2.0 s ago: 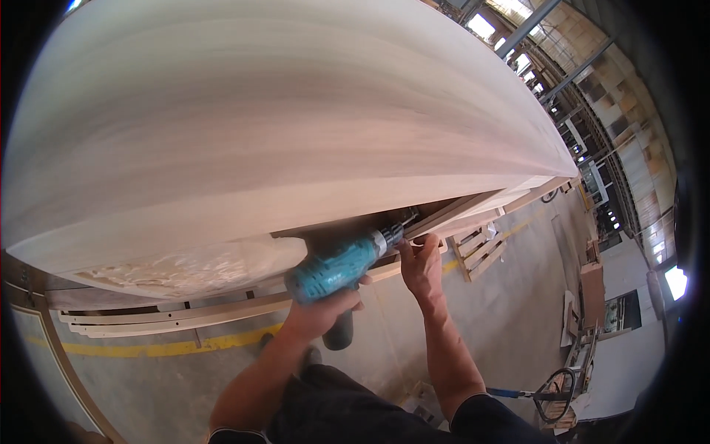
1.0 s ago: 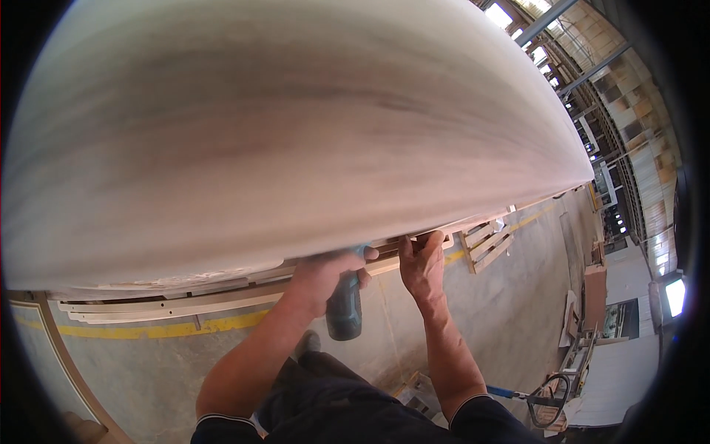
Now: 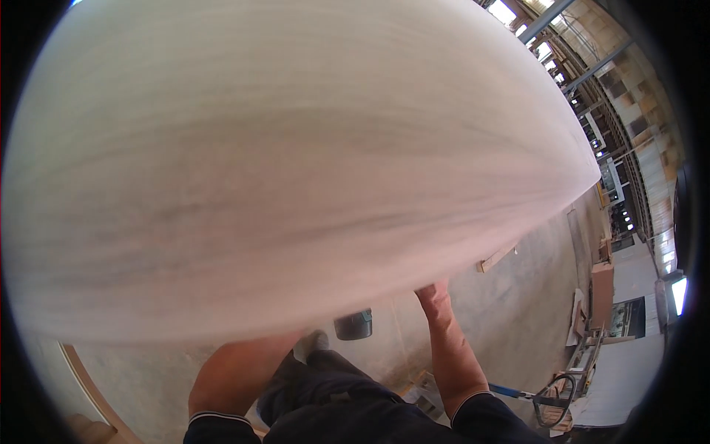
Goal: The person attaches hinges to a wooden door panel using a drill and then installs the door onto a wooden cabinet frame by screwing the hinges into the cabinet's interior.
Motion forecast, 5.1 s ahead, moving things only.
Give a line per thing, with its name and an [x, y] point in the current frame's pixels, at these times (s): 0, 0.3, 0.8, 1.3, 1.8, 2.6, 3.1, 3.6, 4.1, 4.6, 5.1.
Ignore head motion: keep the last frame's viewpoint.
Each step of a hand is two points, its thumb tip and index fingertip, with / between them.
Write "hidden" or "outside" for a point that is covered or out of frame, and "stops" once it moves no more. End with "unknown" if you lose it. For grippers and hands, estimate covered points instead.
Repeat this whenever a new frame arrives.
teal cordless drill: [353, 323] [360, 316] [359, 315] [358, 292] [392, 223] [377, 297] [304, 422] outside outside hidden hidden
wooden door with carved panel: hidden hidden hidden [314, 262] [329, 201] [324, 186] [300, 184] [304, 142] [323, 151] [306, 194] [325, 321]
left hand: [364, 251]/[366, 250] [366, 247]/[368, 247] [368, 243]/[369, 239] [375, 260]/[384, 249] [412, 242]/[430, 224] [401, 313]/[410, 287] [320, 415]/[320, 396] outside outside outside [227, 417]/[206, 402]
right hand: [408, 239]/[428, 238] [407, 244]/[428, 240] [406, 243]/[426, 240] [422, 243]/[444, 237] [475, 211]/[498, 204] [471, 215]/[496, 203] [367, 275]/[371, 252] [326, 235]/[322, 201] [310, 257]/[308, 214] [257, 243]/[249, 211] [283, 345]/[273, 319]

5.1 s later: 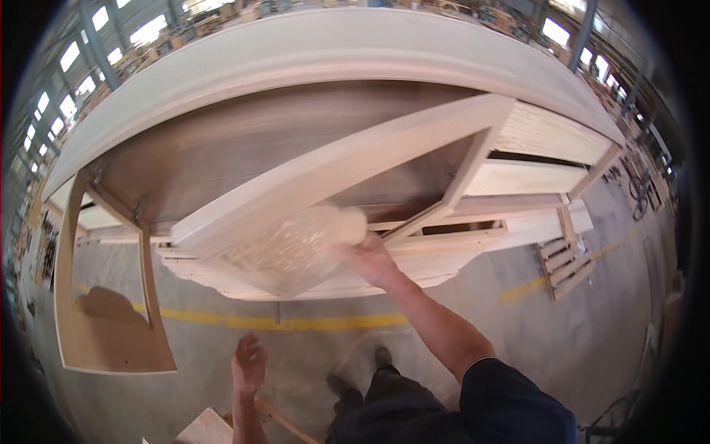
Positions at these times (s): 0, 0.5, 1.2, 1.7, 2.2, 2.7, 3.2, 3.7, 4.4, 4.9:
wooden door with carved panel: [355, 200] [365, 211] [342, 152] stops
thin wooden strip: hidden hidden [366, 332] [295, 360] [267, 438] outside stops
left hand: [265, 352]/[252, 335] [285, 293]/[279, 282] [275, 275]/[262, 263] [305, 412]/[305, 410] outside outside outside outside [275, 416]/[276, 410] [297, 361]/[297, 366]
right hand: [331, 248]/[329, 235] [408, 239]/[392, 236] [367, 331]/[359, 345] [291, 392]/[290, 395] [297, 414]/[298, 412] [319, 386]/[321, 380] [345, 374]/[347, 369] [356, 382]/[363, 377] [364, 268]/[363, 252] [438, 148]/[428, 145]

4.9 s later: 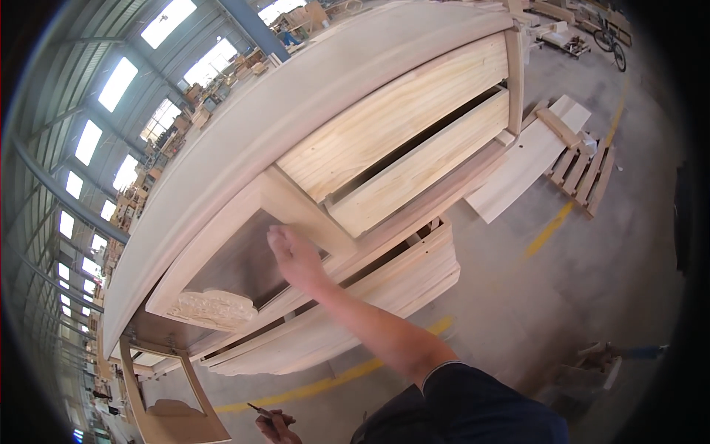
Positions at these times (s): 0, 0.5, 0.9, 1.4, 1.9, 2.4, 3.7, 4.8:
wooden door with carved panel: [238, 266] [242, 271] [257, 266] [334, 314] [320, 339] [292, 260] [284, 254] [316, 355]
wooden door with carved panel: [166, 400] [166, 400] [166, 400] [166, 400] [166, 400] [166, 400] [177, 332] [179, 331]
small screwdriver: [264, 413] [237, 388] [193, 351] [247, 295] [296, 256] hidden [184, 340] [307, 259]
left hand: [275, 416]/[282, 419] [249, 392]/[246, 389] [196, 352]/[201, 351] [247, 300]/[246, 295] [295, 262]/[298, 261] [187, 401]/[186, 408] [190, 330]/[181, 339] [304, 267]/[302, 261]
right hand: [272, 237]/[275, 232] [236, 270]/[245, 245] [225, 308]/[235, 285] [304, 332]/[302, 325] [318, 336]/[303, 342] [283, 270]/[294, 263] [265, 271]/[279, 269] [315, 355]/[307, 367]

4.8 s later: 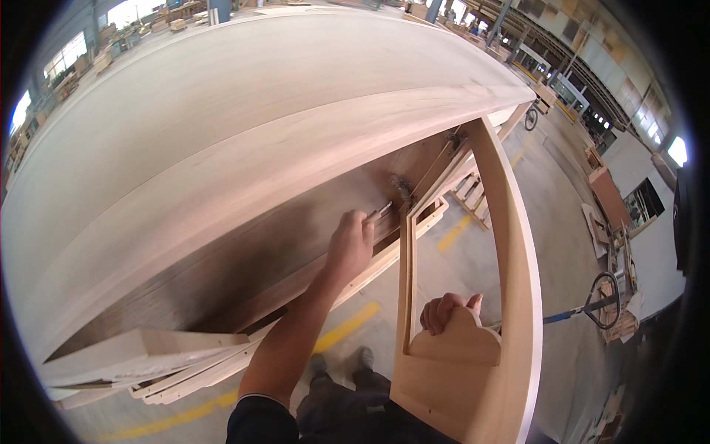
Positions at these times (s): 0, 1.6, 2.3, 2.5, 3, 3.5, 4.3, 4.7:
teal cordless drill: outside outside outside outside outside outside [325, 395] [345, 238]
wooden door with carved panel: [466, 300] [463, 294] [457, 287] [427, 299] [325, 242] [372, 218] [454, 291] [458, 295]
small screwdriver: [376, 215] [382, 201] [339, 301] [322, 337] outside hidden hidden hidden
left hand: [370, 225]/[363, 218] [377, 204]/[371, 208] [382, 225]/[377, 227] [324, 344]/[321, 341] outside outside [337, 385]/[309, 366] [360, 255]/[361, 250]
right hand: [483, 292]/[447, 323] [477, 306]/[434, 332] [459, 274]/[427, 305] [398, 244]/[376, 262] [309, 232]/[299, 230] [395, 208]/[369, 194] [458, 280]/[430, 311] [468, 298]/[432, 329]

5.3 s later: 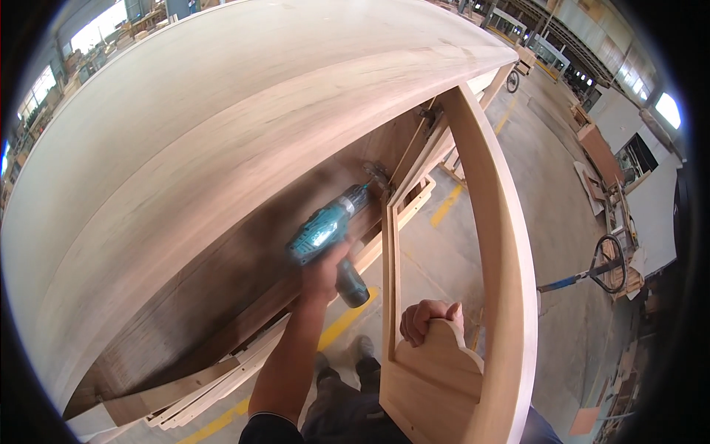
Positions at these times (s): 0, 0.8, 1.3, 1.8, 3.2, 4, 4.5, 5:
teal cordless drill: [327, 233] [326, 232] [328, 229] [324, 228] outside [374, 364] [375, 354] [388, 353]
wooden door with carved panel: [449, 294] [442, 293] [443, 293] [439, 299] [279, 222] stops
wooden door with carved panel: [144, 405] [144, 405] [144, 405] [144, 405] [144, 405] [134, 434] [120, 429] [120, 429]
left hand: [346, 246]/[346, 238] [344, 243]/[342, 239] [346, 242]/[345, 235] [342, 240]/[341, 232] outside/[314, 439] [202, 361]/[142, 386] [197, 333]/[154, 337] [251, 303]/[236, 343]
right hand: [462, 304]/[424, 335] [454, 305]/[415, 337] [453, 308]/[413, 339] [451, 307]/[411, 339] [310, 277]/[308, 268] [374, 370]/[358, 349] [369, 363]/[360, 320] [369, 365]/[365, 322]

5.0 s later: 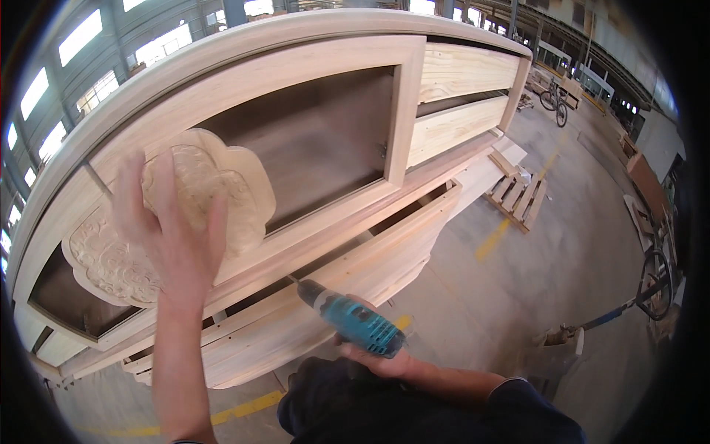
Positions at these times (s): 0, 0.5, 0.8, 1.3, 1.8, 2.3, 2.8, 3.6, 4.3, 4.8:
teal cordless drill: [357, 323] [376, 330] [385, 334] [398, 338] [399, 351] [405, 346] [405, 336] [382, 331] [345, 302] [311, 291]
wooden door with carved panel: [78, 266] [78, 266] [78, 266] [78, 266] [78, 266] [78, 266] [78, 266] [78, 266] [64, 293] [63, 305]
left hand: [213, 192]/[167, 145] [215, 90]/[251, 14] [209, 94]/[243, 26] [225, 102]/[246, 32] [219, 92]/[259, 29] [235, 77]/[265, 25] [266, 75]/[272, 30] [284, 66]/[278, 28] [97, 260]/[100, 264] [89, 287]/[99, 297]
right hand: [346, 350]/[351, 298] [359, 359]/[373, 307] [370, 361]/[380, 313] [384, 365]/[392, 319] [387, 379]/[383, 334] [398, 375]/[388, 356] [405, 362]/[389, 349] [371, 344]/[364, 337] [338, 328]/[333, 321] [309, 316]/[304, 306]

